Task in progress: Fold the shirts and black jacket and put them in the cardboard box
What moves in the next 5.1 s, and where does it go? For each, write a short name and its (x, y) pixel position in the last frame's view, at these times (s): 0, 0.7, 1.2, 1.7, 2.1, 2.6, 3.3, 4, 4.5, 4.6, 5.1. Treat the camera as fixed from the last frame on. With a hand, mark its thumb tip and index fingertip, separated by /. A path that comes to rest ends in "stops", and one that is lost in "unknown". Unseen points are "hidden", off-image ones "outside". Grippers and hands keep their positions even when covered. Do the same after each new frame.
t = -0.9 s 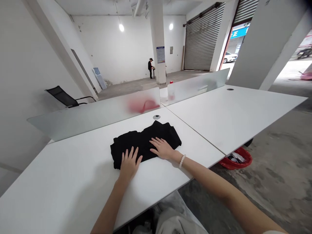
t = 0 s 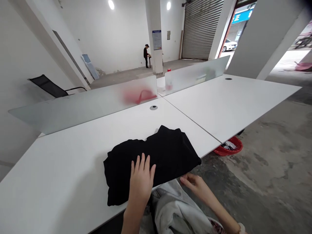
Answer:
black garment: (152, 161) (164, 155) (140, 150) (136, 157) (138, 158) (139, 163) (139, 163) (135, 166) (136, 224) outside hidden
left hand: (153, 166)/(149, 156) (166, 161)/(165, 151) unknown
right hand: (180, 177)/(180, 183) (191, 159)/(190, 163) (140, 172)/(141, 168) (134, 188)/(127, 167) (136, 189)/(127, 171) (162, 178)/(150, 170) (164, 179)/(148, 170) (150, 162)/(153, 146) (145, 200)/(152, 171) (135, 214)/(142, 179) unknown

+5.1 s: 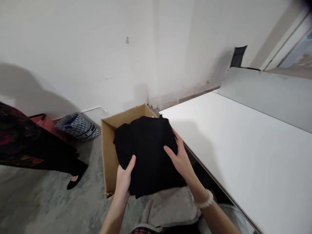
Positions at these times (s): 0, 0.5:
black garment: (147, 155) (138, 150)
right hand: (167, 146)/(174, 131) (148, 160)/(145, 150)

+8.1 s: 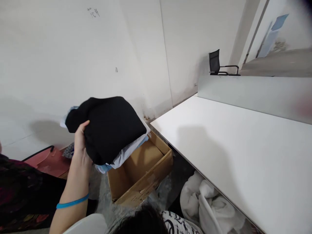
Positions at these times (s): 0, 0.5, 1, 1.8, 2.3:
black garment: (108, 127) (202, 93) outside hidden hidden
stack of folded shirts: (123, 153) (191, 159) outside outside hidden
left hand: (91, 122)/(98, 123) (161, 70)/(170, 72) (311, 134)/(306, 130) outside outside

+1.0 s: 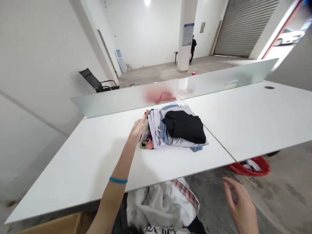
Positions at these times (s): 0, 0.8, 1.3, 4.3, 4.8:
black garment: (185, 126) (210, 114) (233, 106) (256, 114) (256, 114)
stack of folded shirts: (162, 130) (176, 117) (192, 110) hidden (212, 109)
left hand: (142, 121)/(142, 119) (174, 136)/(176, 134) (177, 136)/(179, 130) (129, 164)/(129, 163) (124, 161)/(128, 159)
right hand: (223, 185)/(222, 179) (202, 135)/(202, 124) (221, 112)/(221, 106) unknown

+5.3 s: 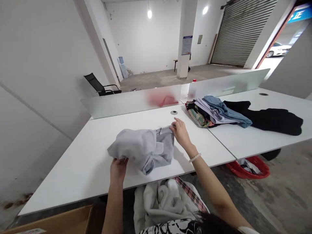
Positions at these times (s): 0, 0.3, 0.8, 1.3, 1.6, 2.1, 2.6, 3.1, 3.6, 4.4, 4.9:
light gray button-up shirt: (144, 148) (149, 148) (150, 149) (145, 167) (144, 167) (148, 162) (148, 168) (147, 166) (150, 166) (149, 165) (147, 159)
left hand: (121, 158)/(120, 157) (134, 153)/(133, 148) (146, 139)/(147, 140) unknown
right hand: (173, 128)/(171, 125) (176, 145)/(179, 136) (177, 141)/(173, 135) (172, 131)/(169, 126) (172, 130)/(169, 125) (171, 128)/(167, 124) (168, 127)/(163, 123) (168, 126)/(163, 123) (166, 124)/(164, 120) (162, 127)/(161, 125) (164, 109)/(163, 105)

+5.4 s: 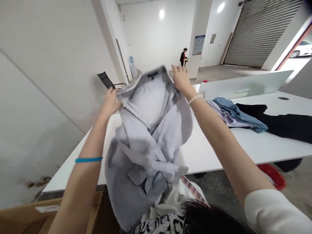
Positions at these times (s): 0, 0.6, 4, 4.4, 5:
light gray button-up shirt: (149, 140) (154, 156) (166, 161) (167, 171) (169, 172)
right hand: (169, 72)/(173, 68) (154, 140)/(152, 134) (225, 170)/(224, 169) (225, 190)/(219, 187) (220, 209)/(221, 197)

